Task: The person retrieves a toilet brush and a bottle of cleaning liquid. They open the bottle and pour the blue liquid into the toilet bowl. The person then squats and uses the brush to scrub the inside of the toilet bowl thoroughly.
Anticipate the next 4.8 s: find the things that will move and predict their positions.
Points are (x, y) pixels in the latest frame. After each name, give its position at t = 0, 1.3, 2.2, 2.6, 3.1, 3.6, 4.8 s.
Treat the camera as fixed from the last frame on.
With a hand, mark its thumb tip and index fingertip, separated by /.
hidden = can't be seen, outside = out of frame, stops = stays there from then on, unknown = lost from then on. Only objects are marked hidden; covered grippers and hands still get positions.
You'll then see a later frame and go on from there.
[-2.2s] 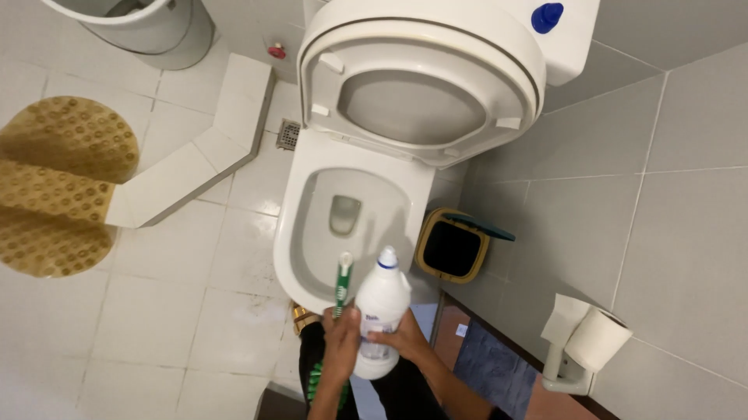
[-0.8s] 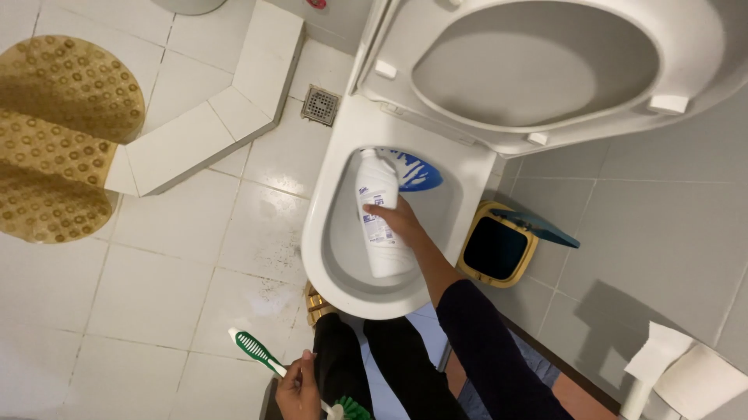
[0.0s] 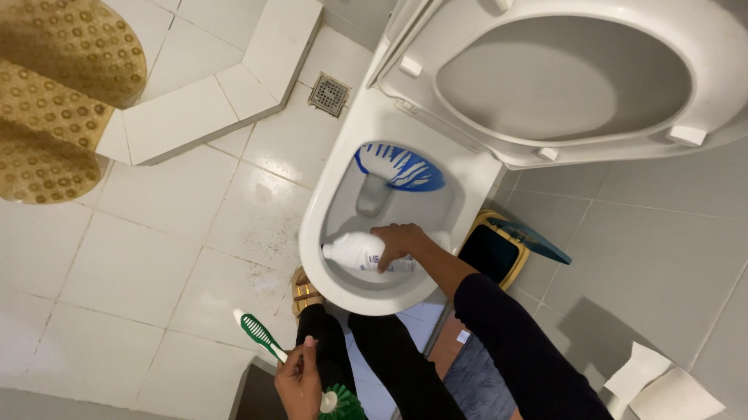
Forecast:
white toilet cleaner bottle: (376, 251) (446, 190) (455, 230) (368, 370) outside (257, 358) (244, 279)
green and white toilet brush: (294, 366) (279, 388) (318, 361) (291, 321) (266, 379) (398, 316) (362, 269)
left hand: (307, 340)/(318, 344) (283, 359)/(298, 356) (347, 339)/(347, 329) (358, 378)/(329, 294) outside/(305, 373) (267, 360)/(255, 328) (264, 281)/(248, 283)
right hand: (379, 274)/(373, 232) (450, 196)/(444, 167) (424, 243)/(450, 206) (350, 378)/(347, 304) outside/(293, 388) (428, 377)/(419, 345) (375, 314)/(380, 282)

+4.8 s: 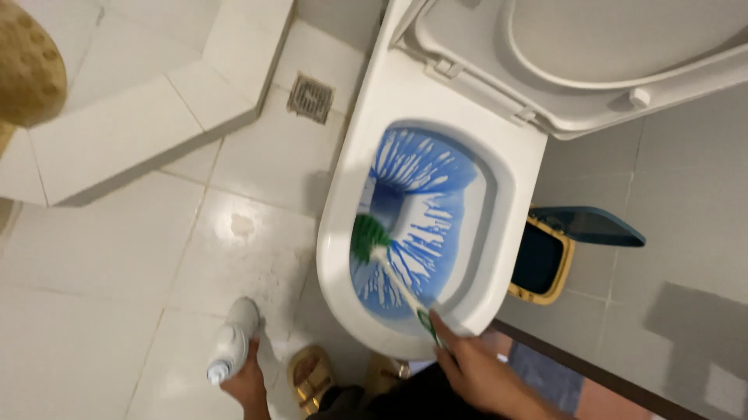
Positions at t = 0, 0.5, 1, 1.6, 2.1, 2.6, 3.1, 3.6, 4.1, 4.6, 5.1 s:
white toilet cleaner bottle: (234, 338) (242, 365) stops
green and white toilet brush: (403, 292) (408, 307) (411, 282) (421, 231) (495, 211) (479, 219) (412, 253) (427, 277) (409, 258) (468, 316) (443, 292)
left hand: (257, 337)/(232, 345) (255, 372)/(248, 376) (331, 277)/(310, 256) (329, 272)/(311, 255) stops
right hand: (438, 352)/(430, 306) (446, 362)/(432, 317) (437, 343)/(426, 302) (425, 277)/(416, 243) (505, 251)/(498, 232) (473, 240)/(471, 224) (419, 313)/(414, 270) (447, 370)/(423, 321) (427, 318)/(419, 277) (520, 346)/(492, 314) (486, 299)/(487, 293)

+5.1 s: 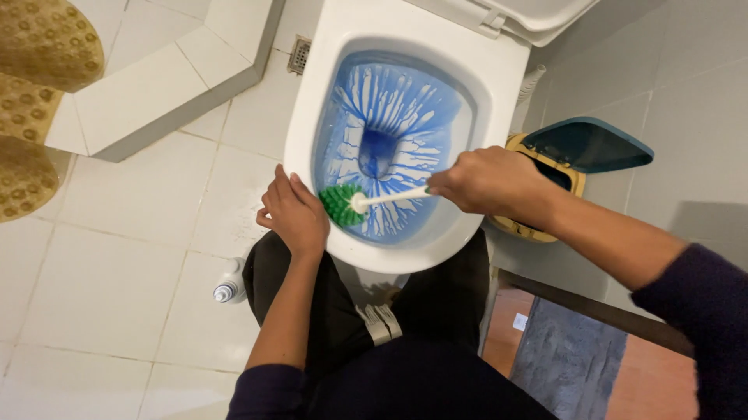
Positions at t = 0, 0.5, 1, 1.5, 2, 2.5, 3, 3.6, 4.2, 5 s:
green and white toilet brush: (401, 196) (392, 186) (416, 189) (435, 190) (418, 189) (426, 206) (447, 210) (423, 207) (445, 165) (433, 198)
left hand: (294, 177)/(282, 169) (295, 178)/(282, 168) (293, 177)/(281, 169) (293, 177)/(281, 170) (293, 177)/(280, 169) (298, 281)/(282, 267) (303, 312)/(277, 292) (301, 266)/(281, 250) (314, 221)/(302, 220) (315, 219)/(298, 220)
right hand: (441, 198)/(448, 199) (412, 171)/(451, 163) (443, 174)/(475, 162) (447, 179)/(478, 164) (436, 191)/(463, 185) (486, 204)/(477, 210) (469, 220)/(451, 200) (441, 169)/(435, 187) (434, 83)/(445, 111) (418, 146)/(432, 180)

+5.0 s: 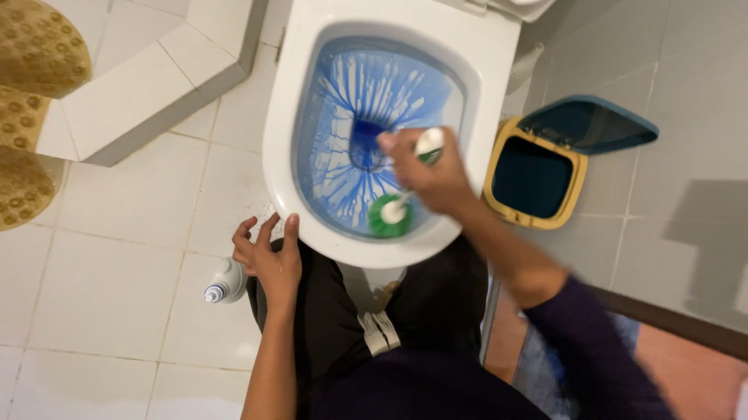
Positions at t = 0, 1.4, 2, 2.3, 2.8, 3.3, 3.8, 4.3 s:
green and white toilet brush: (408, 189) (391, 111) (392, 126) (388, 139) (385, 161) (425, 141) (435, 138) (445, 144)
right hand: (388, 134)/(406, 170) (326, 54)/(339, 73) (325, 61)/(353, 70) (346, 59)/(380, 84) (366, 84)/(383, 129) (379, 192)/(396, 195) (420, 197)/(432, 199) (421, 197)/(441, 193)

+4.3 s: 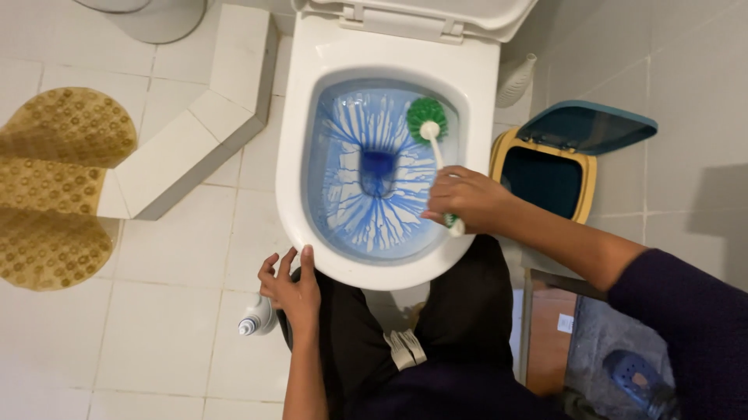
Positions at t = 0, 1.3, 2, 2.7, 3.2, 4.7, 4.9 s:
green and white toilet brush: (439, 163) (410, 154) (411, 157) (439, 159) (441, 165) (450, 186) (444, 196)
right hand: (423, 216)/(443, 210) (399, 224)/(413, 215) (375, 203)/(380, 206) (451, 155)/(455, 175) (449, 177)/(459, 194) (482, 209)/(478, 203) (485, 210)/(489, 212)

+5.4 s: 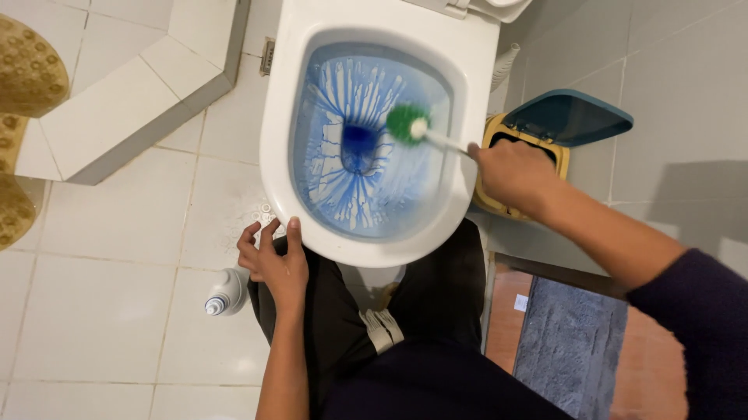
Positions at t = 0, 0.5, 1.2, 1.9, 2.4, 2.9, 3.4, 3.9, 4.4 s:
green and white toilet brush: (453, 145) (440, 177) (465, 156) (381, 232) (422, 231) (428, 232) (385, 234) (370, 222) (369, 200)
right hand: (485, 178)/(477, 167) (469, 204)/(462, 195) (491, 183)/(491, 189) (429, 268)/(427, 276) (462, 271)/(452, 266) (469, 266)/(449, 253) (425, 283)/(429, 292) (402, 275)/(401, 264) (401, 253)/(402, 243)

